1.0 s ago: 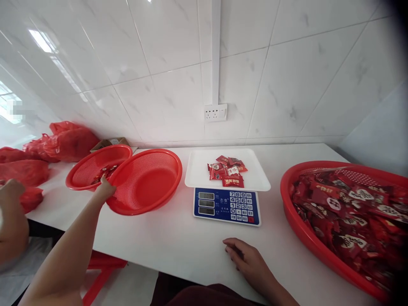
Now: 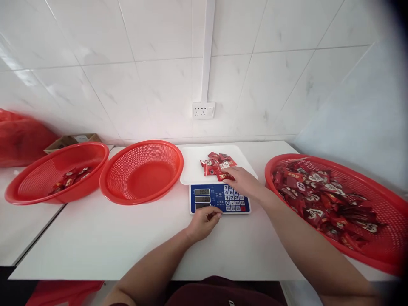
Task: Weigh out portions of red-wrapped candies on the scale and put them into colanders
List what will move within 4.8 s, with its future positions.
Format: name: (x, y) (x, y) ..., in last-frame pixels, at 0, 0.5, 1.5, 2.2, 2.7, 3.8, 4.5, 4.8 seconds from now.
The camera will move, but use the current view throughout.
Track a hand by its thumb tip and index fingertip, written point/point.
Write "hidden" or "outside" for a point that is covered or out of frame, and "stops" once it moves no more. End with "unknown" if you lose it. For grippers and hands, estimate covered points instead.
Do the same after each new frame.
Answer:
red candy with yellow lettering: (224, 177) (214, 168) (147, 193) (147, 193) (147, 193) hidden hidden hidden
red-wrapped candy: hidden hidden (215, 173) (153, 186) (153, 186) (153, 186) hidden hidden
small dark red candy: (207, 163) (207, 163) (207, 163) (204, 163) (197, 163) (130, 178) stops
few dark red candies: hidden hidden hidden hidden (219, 156) (223, 161) (202, 149) (151, 148)
red and white candy: hidden hidden hidden hidden (226, 165) (229, 169) (233, 169) (225, 168)
left hand: (220, 213)/(224, 214) (221, 218)/(226, 219) (222, 225)/(226, 222) (220, 224)/(225, 221) (220, 223)/(225, 220) (222, 170)/(228, 156) (196, 151)/(201, 145) (156, 151)/(158, 146)
right hand: (225, 178)/(220, 171) (220, 168)/(215, 166) (214, 171)/(211, 168) (203, 167)/(202, 163) (193, 166)/(193, 161) (229, 172)/(224, 160) (234, 173)/(228, 163) (223, 170)/(220, 161)

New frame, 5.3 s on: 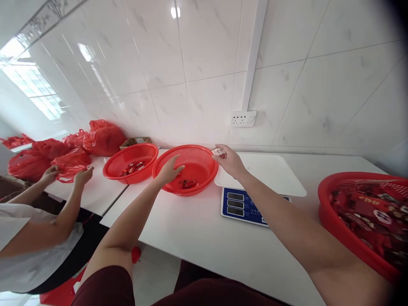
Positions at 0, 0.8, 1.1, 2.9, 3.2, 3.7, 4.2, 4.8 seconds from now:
red plastic colander: (186, 169) (182, 164) stops
red and white candy: (218, 152) (192, 168) stops
small bunch of red candies: hidden hidden hidden hidden outside (257, 188) (242, 171) (239, 171)
left hand: (185, 165)/(180, 155) (203, 181)/(212, 176) (201, 173)/(207, 167) (286, 243)/(301, 245) (299, 242)/(306, 232) (264, 194)/(256, 182) (250, 171)/(239, 150) (242, 191)/(241, 180)
right hand: (213, 155)/(214, 145) (364, 227)/(353, 203) outside unknown

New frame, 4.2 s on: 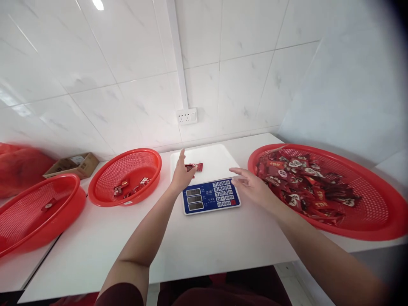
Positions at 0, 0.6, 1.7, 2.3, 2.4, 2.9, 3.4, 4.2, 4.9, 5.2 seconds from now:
large red candy packet: hidden hidden hidden hidden hidden (287, 166) (209, 170) stops
left hand: (197, 168)/(185, 150) (193, 190)/(191, 179) (205, 207)/(207, 204) (207, 208)/(208, 206) (208, 209)/(210, 208) (209, 212)/(212, 210) (211, 215)/(216, 214) (235, 246)/(234, 239) (233, 234)/(230, 235) (232, 233)/(231, 234)
right hand: (233, 179)/(229, 169) (301, 195)/(298, 179) unknown

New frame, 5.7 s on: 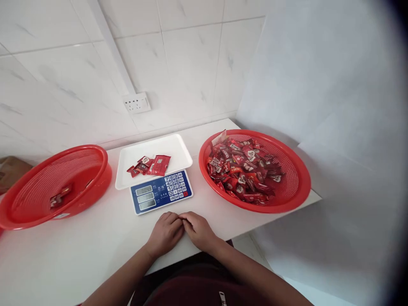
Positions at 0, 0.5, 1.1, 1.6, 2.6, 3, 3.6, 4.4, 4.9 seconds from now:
handful of red candies: hidden hidden hidden (226, 171) (232, 149) (175, 184) (144, 231) (153, 231) (154, 237)
small red candy: hidden hidden hidden hidden hidden hidden (163, 187) (153, 170) hidden
bright red patterned candy: hidden hidden hidden hidden hidden hidden hidden (156, 214) (151, 172)
left hand: (182, 225)/(183, 227) (187, 232)/(189, 235) (188, 229)/(189, 233) (187, 228)/(189, 231) (182, 220)/(185, 224) (157, 186)/(170, 172) (144, 225)/(151, 219) (154, 224)/(160, 217) (152, 232)/(159, 216)
right hand: (185, 222)/(175, 218) (227, 181)/(217, 183) (237, 182)/(229, 175) (226, 175)/(221, 177) (234, 147)/(232, 139) (176, 176)/(173, 166) (144, 194)/(150, 182) (156, 217)/(155, 221) (157, 182)/(161, 169)

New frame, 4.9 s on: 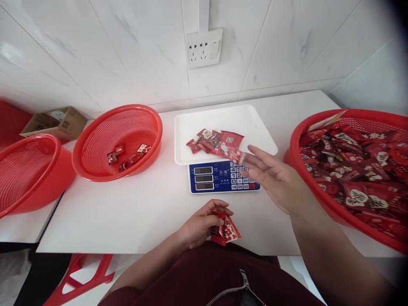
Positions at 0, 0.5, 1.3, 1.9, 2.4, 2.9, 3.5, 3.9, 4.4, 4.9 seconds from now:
handful of red candies: (224, 229) (230, 227) (232, 216) (238, 220) (239, 218) (237, 217) (235, 216) (236, 216) (236, 218) (232, 224)
bright red patterned candy: (231, 154) (214, 149) stops
left hand: (224, 224)/(226, 206) (231, 227)/(237, 210) (233, 224)/(240, 198) (249, 189)/(242, 160) (229, 143)/(224, 133) (194, 143)/(202, 134) (193, 141)/(202, 136) (188, 145)/(201, 142) (212, 190)/(219, 188) (240, 232)/(245, 220)
right hand: (246, 170)/(242, 151) (231, 224)/(219, 196) (242, 214)/(222, 195) (238, 214)/(222, 202) (236, 217)/(221, 203) (234, 217)/(220, 204) (232, 216)/(219, 203) (233, 215)/(219, 202) (232, 223)/(218, 207) (227, 234)/(212, 205)

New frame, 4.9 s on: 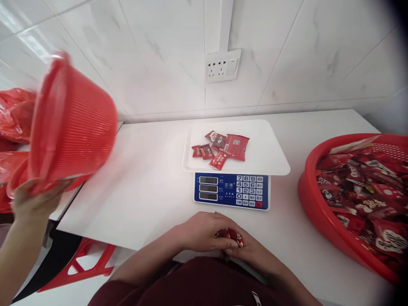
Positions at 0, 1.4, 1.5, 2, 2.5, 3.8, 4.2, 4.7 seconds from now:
red plastic colander: (18, 180) (18, 180) (18, 180) (18, 180) (18, 180) (142, 145) (142, 149) (142, 149)
bright red patterned candy: (219, 159) (219, 159) (219, 159) (219, 159) (219, 159) (219, 159) (218, 155) (166, 133)
small red candy: (197, 151) (195, 148) (190, 148) (210, 219) (221, 229) (222, 230) (221, 232) (219, 233)
left hand: (237, 248)/(244, 237) (198, 152)/(196, 148) (195, 151)/(192, 147) (220, 231)/(214, 223) (235, 240)/(223, 231) (188, 160)/(184, 147) (225, 159)/(217, 135) (175, 135)/(175, 125)
right hand: (223, 247)/(213, 215) (228, 244)/(215, 219) (227, 245)/(215, 219) (228, 241)/(220, 231) (226, 236)/(229, 243) (229, 233)/(229, 240) (230, 237)/(229, 240) (228, 239)/(227, 241)

